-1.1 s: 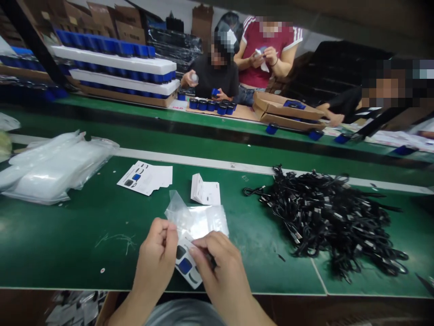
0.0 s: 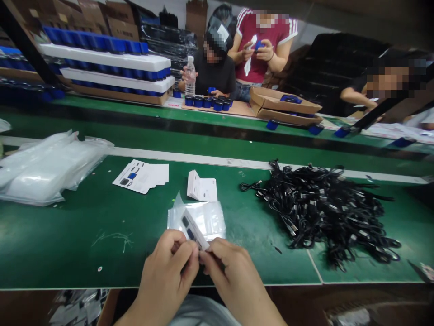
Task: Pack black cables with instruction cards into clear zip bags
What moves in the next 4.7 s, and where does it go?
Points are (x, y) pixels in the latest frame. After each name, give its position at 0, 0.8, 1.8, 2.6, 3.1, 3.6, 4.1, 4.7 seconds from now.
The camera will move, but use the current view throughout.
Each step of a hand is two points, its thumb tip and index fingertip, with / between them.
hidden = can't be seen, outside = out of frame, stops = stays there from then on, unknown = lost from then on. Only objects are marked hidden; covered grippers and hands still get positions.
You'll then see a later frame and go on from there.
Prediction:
clear zip bag: (186, 224) (178, 227) (185, 228) (192, 259) (193, 259) (194, 258) (198, 249) (198, 259)
printed instruction card: (194, 231) (175, 227) (182, 224) (190, 257) (192, 261) (193, 261) (198, 247) (198, 260)
coiled black cable: (250, 187) (246, 184) (205, 238) (193, 261) (196, 262) (195, 260) (201, 250) (201, 262)
left hand: (192, 249)/(195, 252) (192, 235)/(193, 246) (193, 249)/(196, 254) (204, 271)/(200, 239) (196, 245)/(196, 249) (185, 239)/(186, 250) (195, 245)/(197, 249) (194, 247)/(198, 248)
right hand: (205, 249)/(204, 263) (251, 184)/(241, 185) (203, 254)/(191, 250) (197, 256)/(207, 261) (210, 247)/(212, 251) (215, 241)/(214, 251) (203, 251)/(201, 243) (211, 243)/(203, 254)

